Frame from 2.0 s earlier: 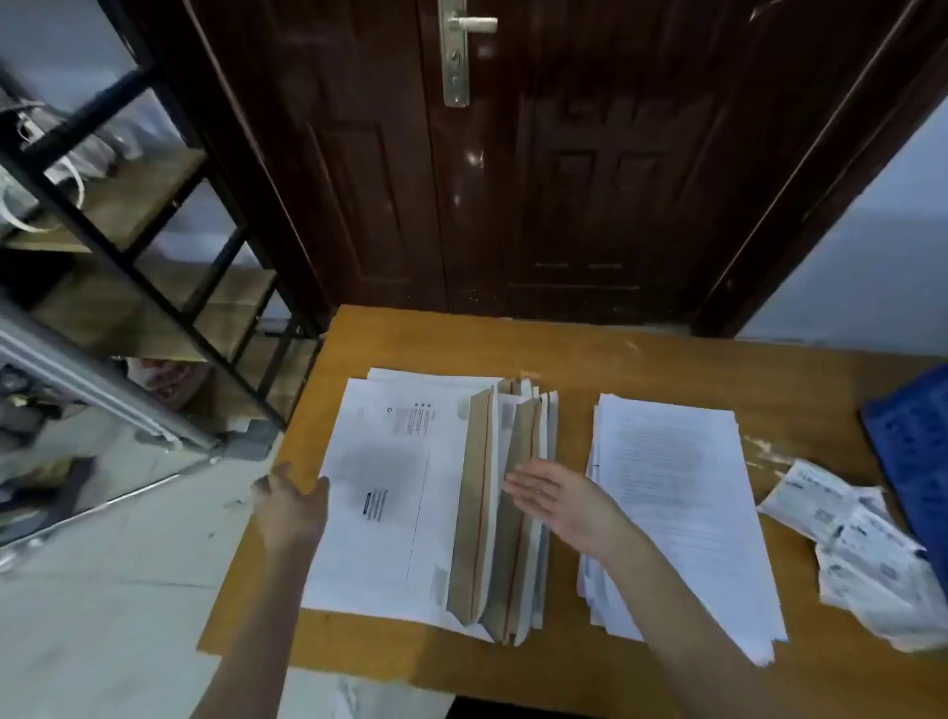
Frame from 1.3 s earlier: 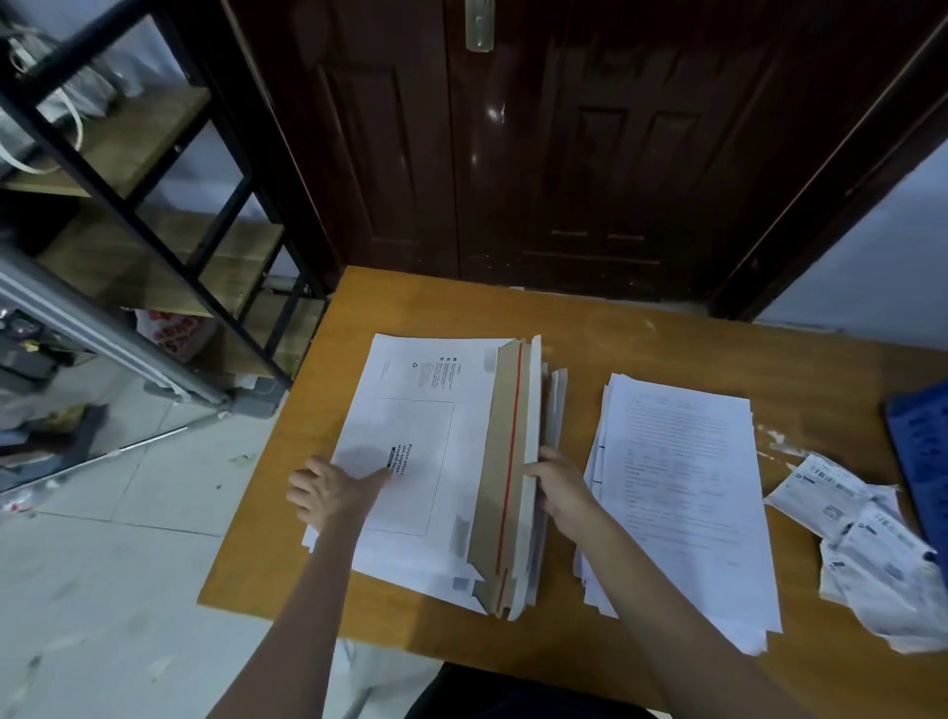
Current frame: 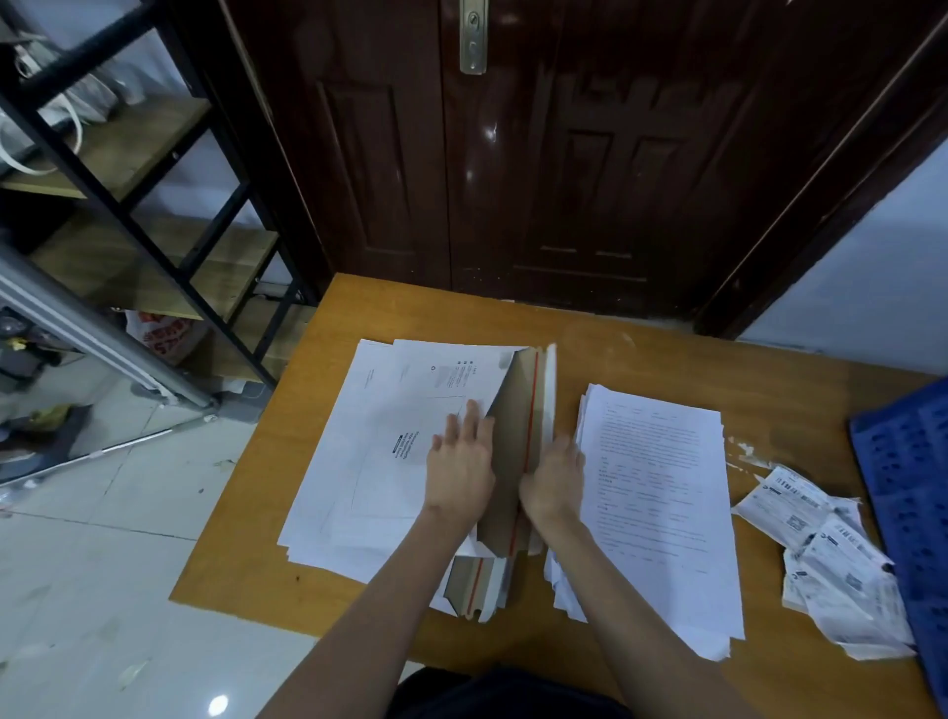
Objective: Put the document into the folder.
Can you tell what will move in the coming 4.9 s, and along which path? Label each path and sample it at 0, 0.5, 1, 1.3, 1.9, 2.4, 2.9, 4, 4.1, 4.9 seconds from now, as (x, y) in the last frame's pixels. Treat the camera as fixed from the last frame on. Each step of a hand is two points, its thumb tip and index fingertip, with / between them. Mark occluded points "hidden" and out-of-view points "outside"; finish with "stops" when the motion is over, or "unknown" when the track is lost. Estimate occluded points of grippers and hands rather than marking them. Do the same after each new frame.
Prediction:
white cardboard envelope folder: (437, 445) (442, 446) (442, 457) (446, 456) (448, 434) (483, 432) (496, 445) (466, 428) stops
printed paper document: (659, 504) (659, 504) (659, 504) (659, 504) (659, 504) (659, 504) (659, 504) (666, 475) (670, 464) (640, 449)
left hand: (479, 446)/(486, 406) (466, 465)/(481, 427) (455, 444)/(477, 421) (468, 456)/(488, 428) (448, 433)/(467, 398) (500, 459)/(513, 414) (515, 470)/(532, 424) (478, 462)/(497, 415) (478, 462)/(496, 414) (498, 456)/(511, 409)
right hand: (532, 471)/(546, 444) (464, 484)/(461, 472) unknown

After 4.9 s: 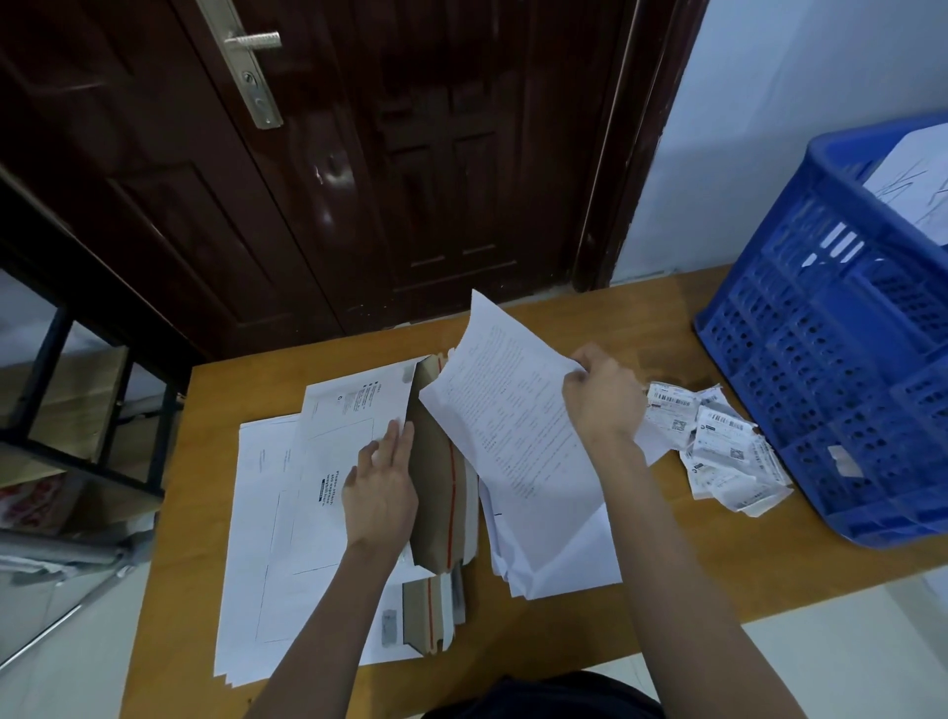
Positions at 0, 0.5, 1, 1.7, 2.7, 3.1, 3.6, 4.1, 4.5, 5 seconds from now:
white cardboard envelope folder: (367, 471) (362, 475) (368, 472) (369, 473) (361, 471) (362, 468) (365, 465) (381, 456) (393, 451) (410, 443)
printed paper document: (518, 422) (490, 425) (490, 427) (492, 426) (479, 429) (462, 423) (455, 437) stops
left hand: (406, 483)/(403, 433) (406, 478)/(399, 432) (410, 465)/(400, 417) (413, 463)/(403, 412) (409, 457)/(395, 411) (412, 457)/(395, 410) (412, 451)/(399, 403) (420, 444)/(410, 395) (424, 441)/(416, 392) (432, 436)/(423, 385)
right hand: (588, 374)/(577, 360) (554, 367)/(545, 365) (561, 385)/(550, 386) (547, 396)/(553, 384) (527, 413)/(524, 403) (516, 420)/(509, 403) (503, 432)/(497, 419) (470, 440)/(470, 421) (486, 438)/(484, 445) (470, 455)/(473, 446)

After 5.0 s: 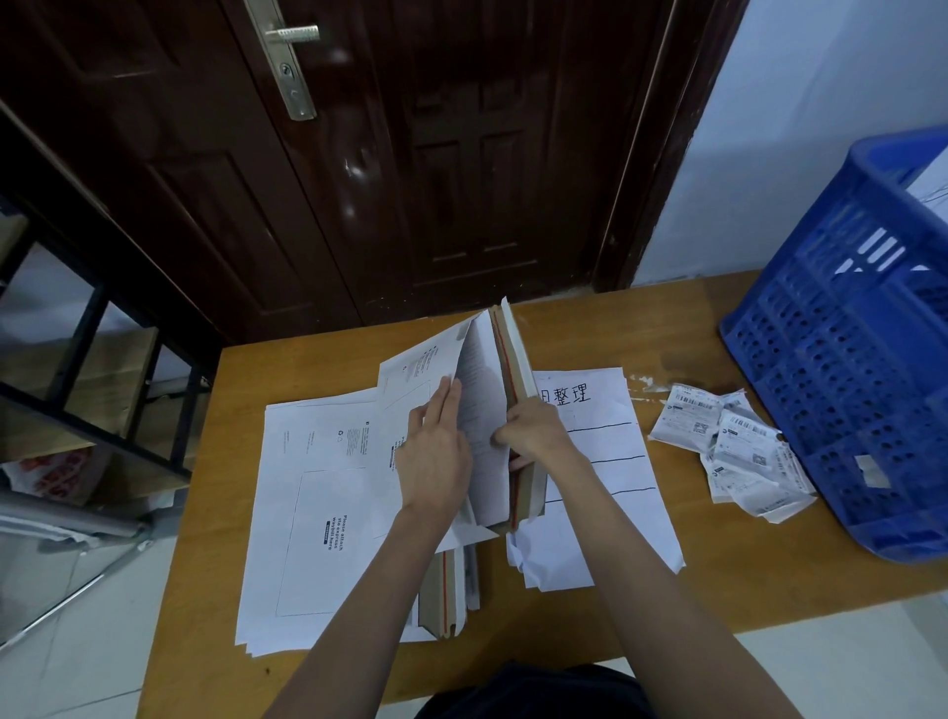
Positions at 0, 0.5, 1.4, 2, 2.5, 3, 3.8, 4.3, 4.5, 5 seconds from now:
white cardboard envelope folder: (434, 430) (445, 427) (459, 462) (490, 449) (492, 460) (494, 463) (496, 463) (499, 464) (500, 462) (497, 470)
left hand: (455, 424)/(449, 374) (457, 421)/(458, 370) (494, 418)/(480, 373) (420, 411)/(388, 392) (422, 432)/(398, 422) (409, 434)/(361, 411) (443, 424)/(429, 404) (394, 440)/(354, 429) (412, 467)/(359, 459) (395, 441)/(398, 440)
right hand: (492, 445)/(495, 436) (489, 445)/(492, 438) (531, 386)/(524, 359) (519, 355)/(484, 332) (565, 399)/(582, 372) (518, 404)/(510, 398) (514, 399)/(529, 396) (521, 383)/(509, 360) (464, 383)/(443, 352) (449, 414)/(430, 395)

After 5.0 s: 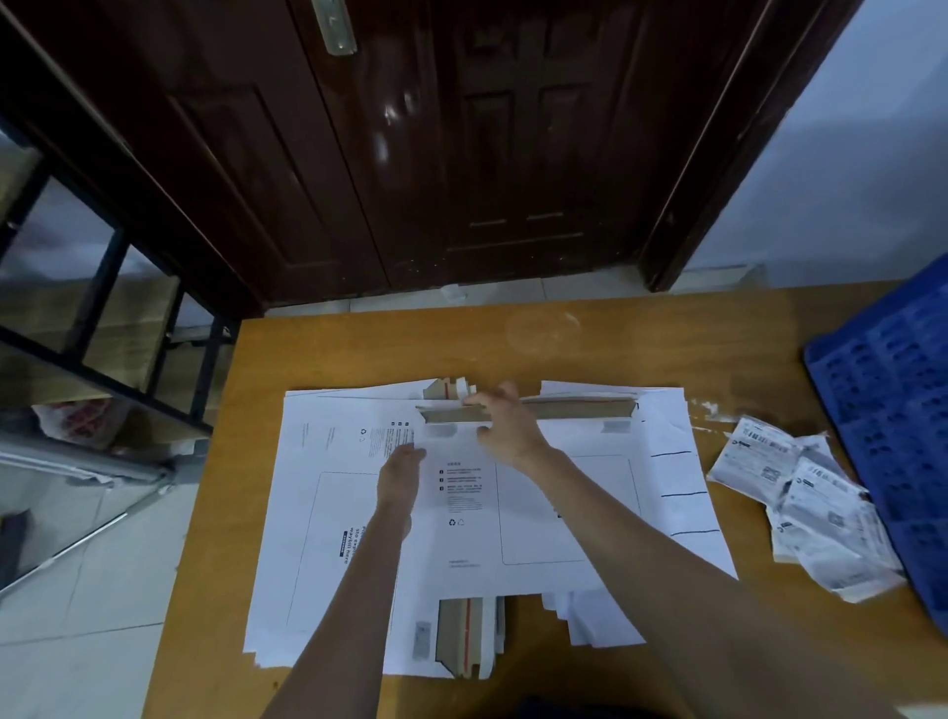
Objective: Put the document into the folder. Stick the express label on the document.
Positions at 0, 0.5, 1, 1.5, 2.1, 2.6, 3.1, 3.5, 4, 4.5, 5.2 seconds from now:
white express label: (754, 458) (754, 458) (754, 458) (754, 458) (754, 458) (754, 458) (754, 458) (754, 458) (754, 458) (754, 458) (733, 476)
left hand: (423, 453)/(426, 449) (444, 415)/(427, 443) (438, 426)/(434, 438) (438, 434)/(436, 442) (569, 460)/(559, 397) (575, 486)/(564, 417) (573, 490)/(566, 416) (568, 490)/(559, 415) (577, 462)/(560, 407) (681, 488)/(687, 500) (683, 474)/(682, 473)
right hand: (486, 428)/(466, 403) (495, 467)/(461, 424) (473, 479)/(448, 435) (453, 475)/(443, 430) (623, 411)/(661, 423) (600, 423)/(615, 429) (593, 427)/(611, 427) (610, 425)/(610, 427) (613, 417)/(626, 417) (737, 523)/(735, 495) (717, 500)/(703, 487)

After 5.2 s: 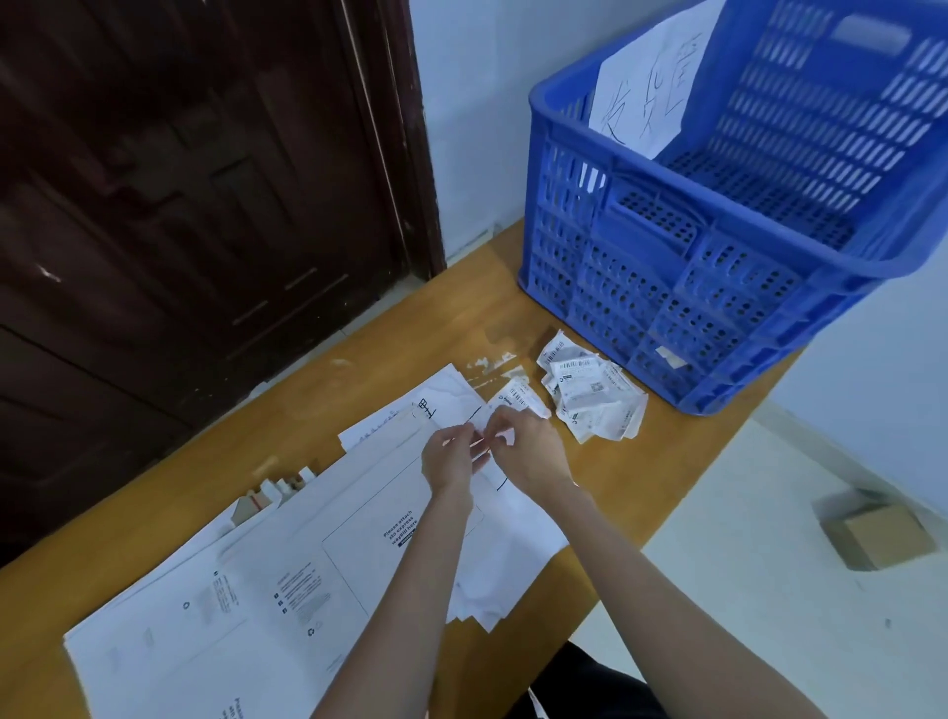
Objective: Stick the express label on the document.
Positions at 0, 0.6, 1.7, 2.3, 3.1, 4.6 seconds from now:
white express label: (512, 406) (485, 427) (478, 454) (468, 441) (450, 447) (449, 449)
left hand: (469, 433)/(472, 433) (468, 439)/(471, 439) (459, 427)/(469, 444) (440, 427)/(442, 443) (430, 423)/(451, 445) (422, 417)/(441, 432)
right hand: (498, 436)/(485, 434) (472, 435)/(470, 439) (464, 424)/(475, 444) (474, 396)/(469, 434) (452, 420)/(462, 447) (454, 426)/(443, 445)

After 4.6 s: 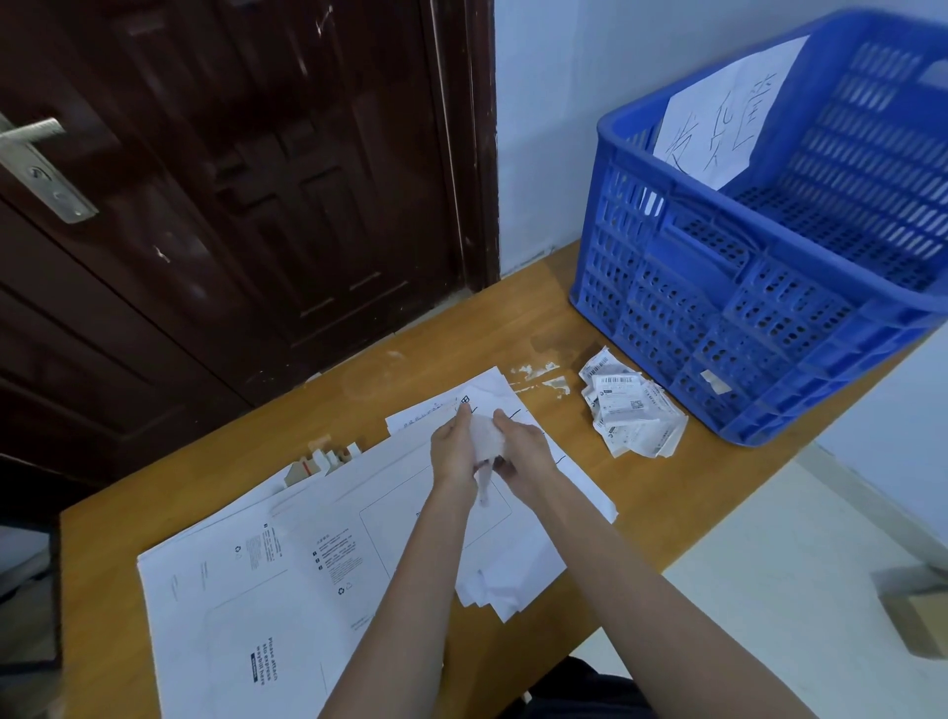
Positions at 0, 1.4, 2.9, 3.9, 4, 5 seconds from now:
white express label: (486, 442) (484, 435) (477, 432) (474, 447) (472, 452) (469, 461)
left hand: (466, 405)/(482, 421) (448, 399)/(476, 416) (424, 413)/(477, 418) (443, 430)/(463, 421) (433, 437)/(456, 422) (423, 453)/(440, 436)
right hand: (494, 417)/(481, 433) (494, 404)/(490, 419) (493, 390)/(497, 414) (486, 419)/(509, 428) (490, 426)/(513, 433) (502, 418)/(523, 429)

